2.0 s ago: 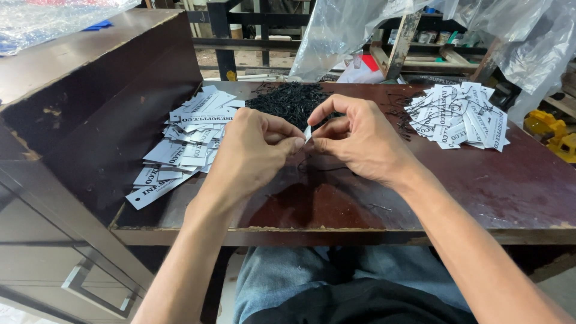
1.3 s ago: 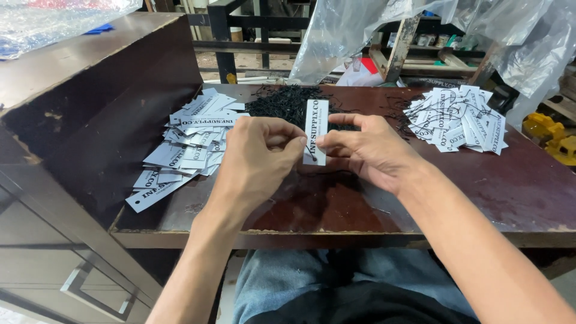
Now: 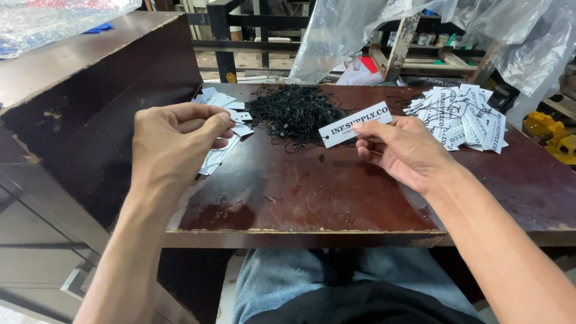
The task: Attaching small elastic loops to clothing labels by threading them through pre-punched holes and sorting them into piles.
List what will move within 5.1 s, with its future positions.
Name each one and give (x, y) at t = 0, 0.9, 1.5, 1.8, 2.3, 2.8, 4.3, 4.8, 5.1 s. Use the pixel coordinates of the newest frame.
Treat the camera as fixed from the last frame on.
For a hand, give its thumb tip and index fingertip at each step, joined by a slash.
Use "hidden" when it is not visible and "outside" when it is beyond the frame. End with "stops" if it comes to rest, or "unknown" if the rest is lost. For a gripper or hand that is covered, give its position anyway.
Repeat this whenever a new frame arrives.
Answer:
white printed clothing label: (356, 124) (424, 122) (478, 103) (476, 110) stops
black elastic string: (284, 133) (387, 129) (451, 96) hidden hidden hidden hidden hidden hidden
left hand: (227, 118)/(232, 113) (308, 139)/(311, 139) (329, 152)/(333, 155) (281, 145)/(287, 148) (260, 151)/(268, 149) (282, 147)/(289, 147) (293, 126)/(278, 130) (282, 120)/(284, 126) (279, 137)/(278, 113)
right hand: (356, 126)/(358, 129) (425, 126)/(428, 119) (483, 111)/(497, 108) (475, 108)/(486, 105) (373, 143)/(367, 134) (365, 141)/(364, 140) (341, 181)/(345, 197) (350, 168)/(350, 179) (381, 132)/(376, 139)

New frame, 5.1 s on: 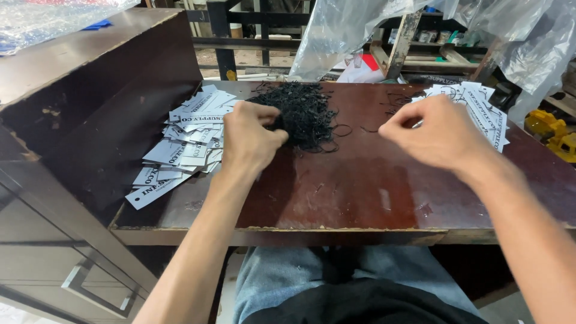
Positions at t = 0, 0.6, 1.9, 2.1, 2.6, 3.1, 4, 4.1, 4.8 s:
black elastic string: hidden hidden hidden hidden hidden (353, 145) (320, 160) (316, 163) (299, 166)
left hand: (281, 135)/(279, 111) (275, 125)/(280, 101) (268, 120)/(280, 111) (292, 130)/(304, 117) (292, 121)/(300, 111) (287, 110)/(291, 101) (277, 127)/(280, 126) (277, 132)/(284, 132) (280, 177)/(283, 183)
right hand: (383, 130)/(378, 137) (388, 151)/(385, 161) (323, 145)/(325, 145) (327, 143)/(329, 148) (320, 141)/(322, 145) (356, 117)/(350, 125) (360, 159)/(363, 170) (354, 156)/(357, 169) (319, 170)/(303, 166)

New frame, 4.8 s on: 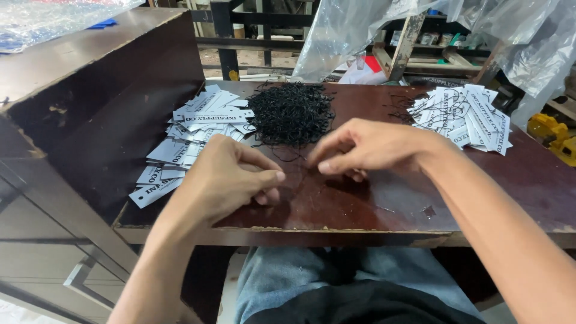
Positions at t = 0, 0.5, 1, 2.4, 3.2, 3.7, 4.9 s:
white printed clothing label: (212, 117) (212, 117) (212, 117) hidden (288, 172) (316, 174) (320, 198)
black elastic string: (301, 167) (307, 158) (315, 169) (309, 159) (311, 159) (307, 155) (294, 162)
left hand: (283, 177)/(286, 183) (275, 168)/(283, 177) (312, 167)/(308, 167) (230, 109)/(235, 113) (292, 128)/(301, 128) (304, 146)/(310, 134) (284, 148)/(290, 145)
right hand: (322, 171)/(306, 167) (339, 150)/(336, 156) (331, 164)/(317, 143) (315, 144)/(310, 142) (306, 142)/(303, 140) (304, 137)/(301, 136) (314, 181)/(319, 161)

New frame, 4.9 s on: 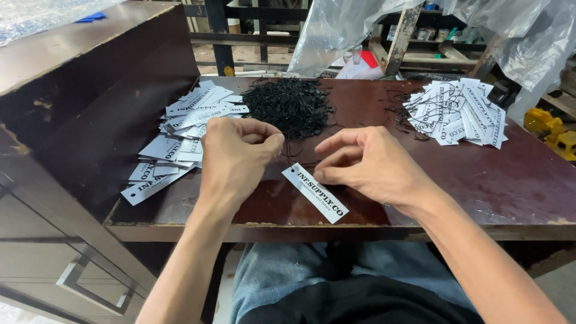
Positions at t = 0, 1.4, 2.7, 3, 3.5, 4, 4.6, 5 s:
white printed clothing label: (315, 193) (371, 147) hidden (478, 115) stops
black elastic string: (290, 157) (287, 141) (449, 101) hidden hidden hidden hidden hidden
black elastic string: hidden (307, 161) (307, 161) (307, 161) (313, 156) (340, 145) (304, 153) (267, 164)
left hand: (278, 143)/(285, 140) (221, 110)/(224, 118) (281, 155)/(284, 167) (288, 155)/(294, 155) (296, 139)/(301, 159) (319, 139)/(316, 130) (251, 114)/(244, 110) (237, 114)/(238, 115)
right hand: (309, 176)/(314, 156) (370, 152)/(366, 159) (455, 104)/(460, 105) (330, 155)/(325, 147) (318, 142)/(318, 153) (322, 152)/(327, 172) (351, 181)/(355, 197) (321, 165)/(316, 176)

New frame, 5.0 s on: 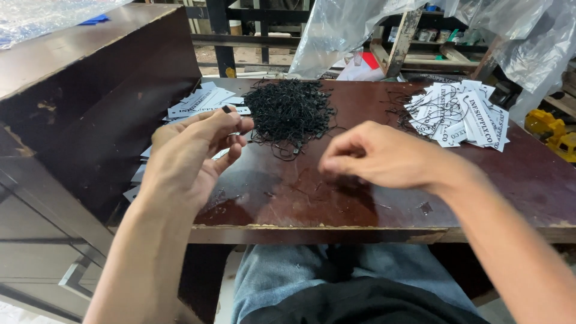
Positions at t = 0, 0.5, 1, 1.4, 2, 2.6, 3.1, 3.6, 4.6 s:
white printed clothing label: (210, 115) (210, 115) (210, 115) (210, 115) (210, 115) (222, 119) (226, 124) (244, 133) (310, 140)
black elastic string: (270, 167) (264, 181) (265, 178) (264, 178) (292, 164) (307, 166) (311, 166) (311, 170) (314, 166)
left hand: (240, 116)/(240, 117) (254, 127)/(250, 133) (248, 120)/(244, 122) (245, 126)/(240, 125) (239, 142)/(232, 158) (220, 127)/(212, 109) (237, 134)/(223, 118) (249, 126)/(239, 126) (305, 151)/(312, 148)
right hand: (323, 168)/(318, 178) (297, 137)/(288, 124) (300, 193)/(299, 192) (289, 204)/(292, 200) (344, 153)/(351, 156) (357, 152)/(351, 137) (346, 147)/(341, 144) (332, 144)/(321, 139) (308, 148)/(311, 146)

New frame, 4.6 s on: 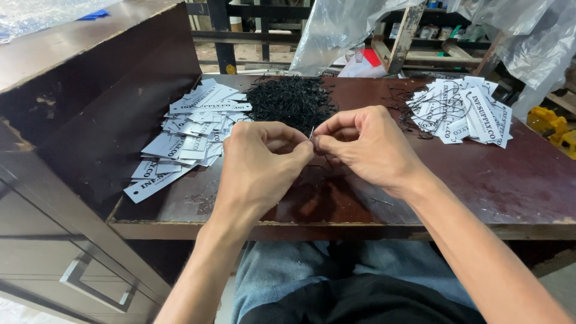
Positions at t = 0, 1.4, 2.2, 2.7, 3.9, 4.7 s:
white printed clothing label: (311, 135) (314, 150) (367, 131) (406, 114) (481, 116) (481, 116)
black elastic string: (315, 162) (282, 143) (297, 127) (365, 103) hidden hidden
black elastic string: hidden hidden (339, 130) (339, 130) (330, 132) (330, 141)
left hand: (306, 147)/(313, 145) (289, 130)/(292, 125) (252, 125)/(256, 129) (275, 146)/(275, 142) (299, 166)/(304, 157) (311, 126)/(324, 147)
right hand: (308, 144)/(312, 142) (320, 155)/(317, 152) (389, 149)/(385, 144) (427, 137)/(427, 127) (334, 132)/(328, 127) (343, 127)/(333, 132)

